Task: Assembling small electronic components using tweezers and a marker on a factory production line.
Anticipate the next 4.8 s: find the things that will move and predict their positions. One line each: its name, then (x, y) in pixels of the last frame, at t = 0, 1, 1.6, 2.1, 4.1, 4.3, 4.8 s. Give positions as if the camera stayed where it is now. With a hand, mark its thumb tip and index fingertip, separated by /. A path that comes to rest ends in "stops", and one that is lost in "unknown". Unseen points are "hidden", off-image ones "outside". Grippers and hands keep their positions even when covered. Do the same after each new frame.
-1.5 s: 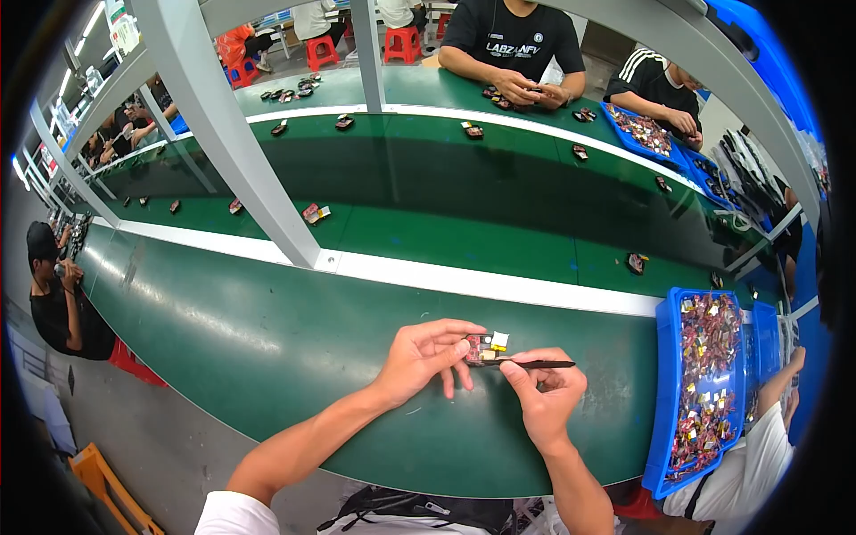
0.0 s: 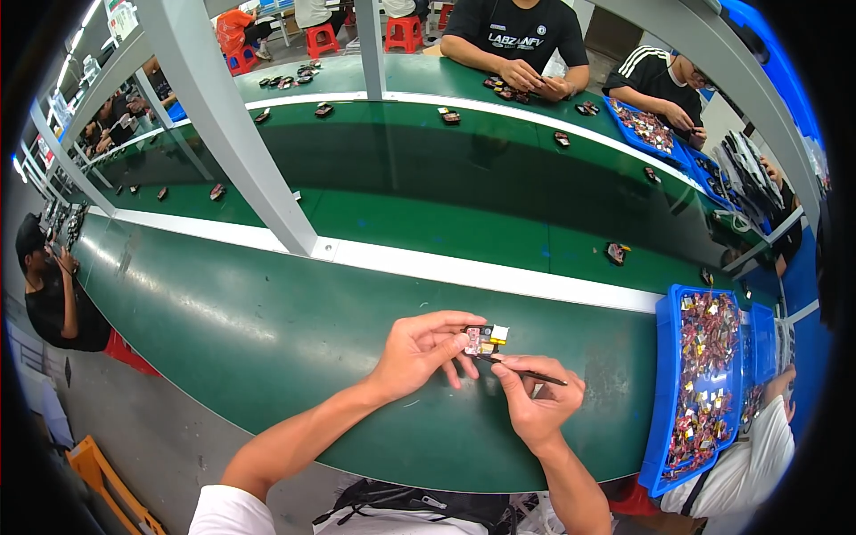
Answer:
black tweezers: (524, 372) (515, 373) (514, 382) (504, 393) (483, 373) (487, 370) (520, 355)
small black electronic module with battery: (483, 341) (480, 344) (482, 346) (479, 349) (361, 206) stops
small black electronic module with battery: (617, 253) (617, 253) (617, 253) (617, 253) (482, 320) (471, 341) (467, 349)
left hand: (467, 337)/(482, 321) (463, 338)/(476, 322) (466, 341)/(477, 325) (468, 350)/(477, 329) (453, 291)/(446, 292) (446, 314)/(440, 316) (460, 336)/(456, 335)
right hand: (498, 364)/(511, 362) (491, 367)/(502, 361) (488, 371)/(494, 372) (485, 375)/(483, 378) (467, 370)/(475, 368) (467, 372)/(476, 366) (498, 358)/(508, 353)

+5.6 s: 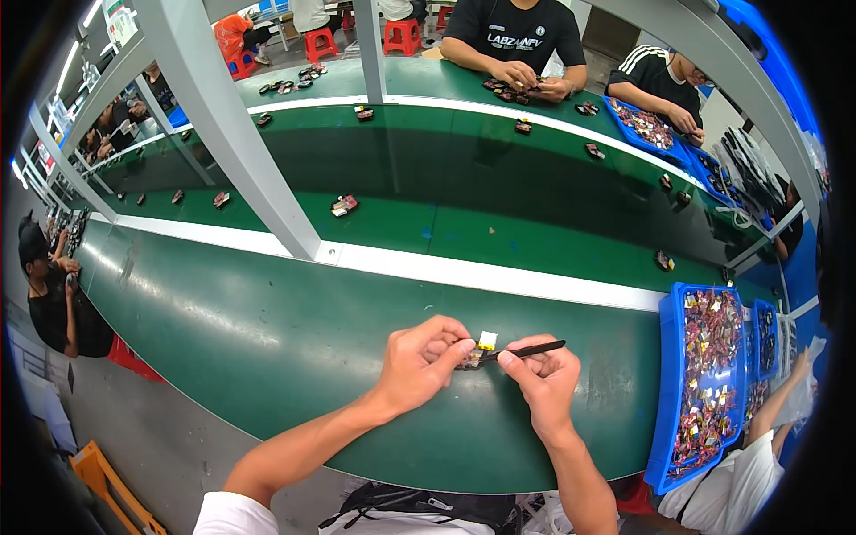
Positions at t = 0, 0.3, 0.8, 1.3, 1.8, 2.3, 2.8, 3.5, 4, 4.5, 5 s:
black tweezers: (524, 350) (524, 352) (524, 352) (523, 353) (522, 352) (523, 352) (523, 354) (525, 371) (524, 375) (523, 372) (513, 382)
right hand: (503, 355)/(511, 349) (502, 357)/(511, 349) (503, 356)/(511, 348) (502, 356)/(510, 349) (503, 359)/(508, 350) (501, 360)/(506, 351) (503, 358)/(510, 351) (501, 367)/(511, 365) (499, 368)/(509, 367) (497, 370)/(508, 364) (488, 377)/(498, 374)

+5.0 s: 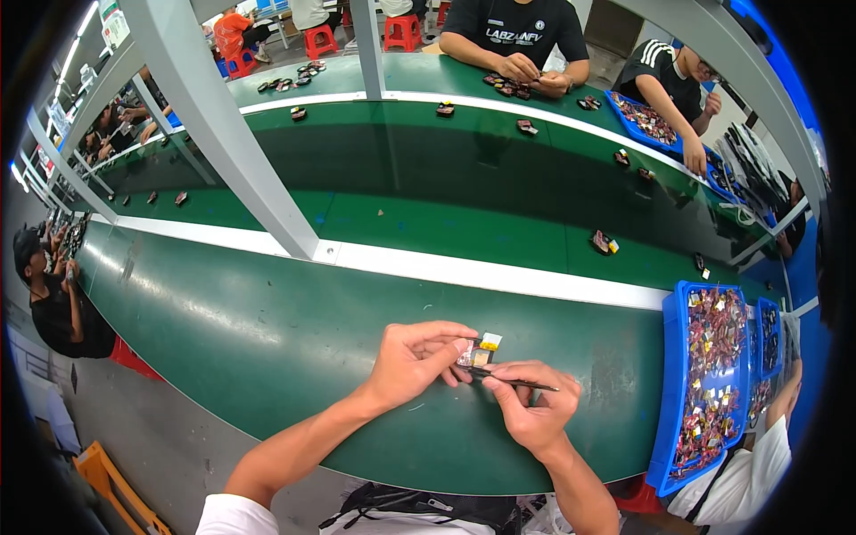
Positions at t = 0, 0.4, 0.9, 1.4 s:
black tweezers: (515, 383) (509, 399) (503, 395) (494, 367)
small black electronic module with battery: (477, 354) (479, 358) (472, 355) (398, 213)
left hand: (463, 344)/(475, 335) (470, 349)/(478, 337) (462, 347)/(467, 336) (391, 204)/(385, 198)
right hand: (490, 378)/(500, 374) (488, 384)/(488, 385) (480, 377)/(481, 378) (481, 359)/(488, 357)

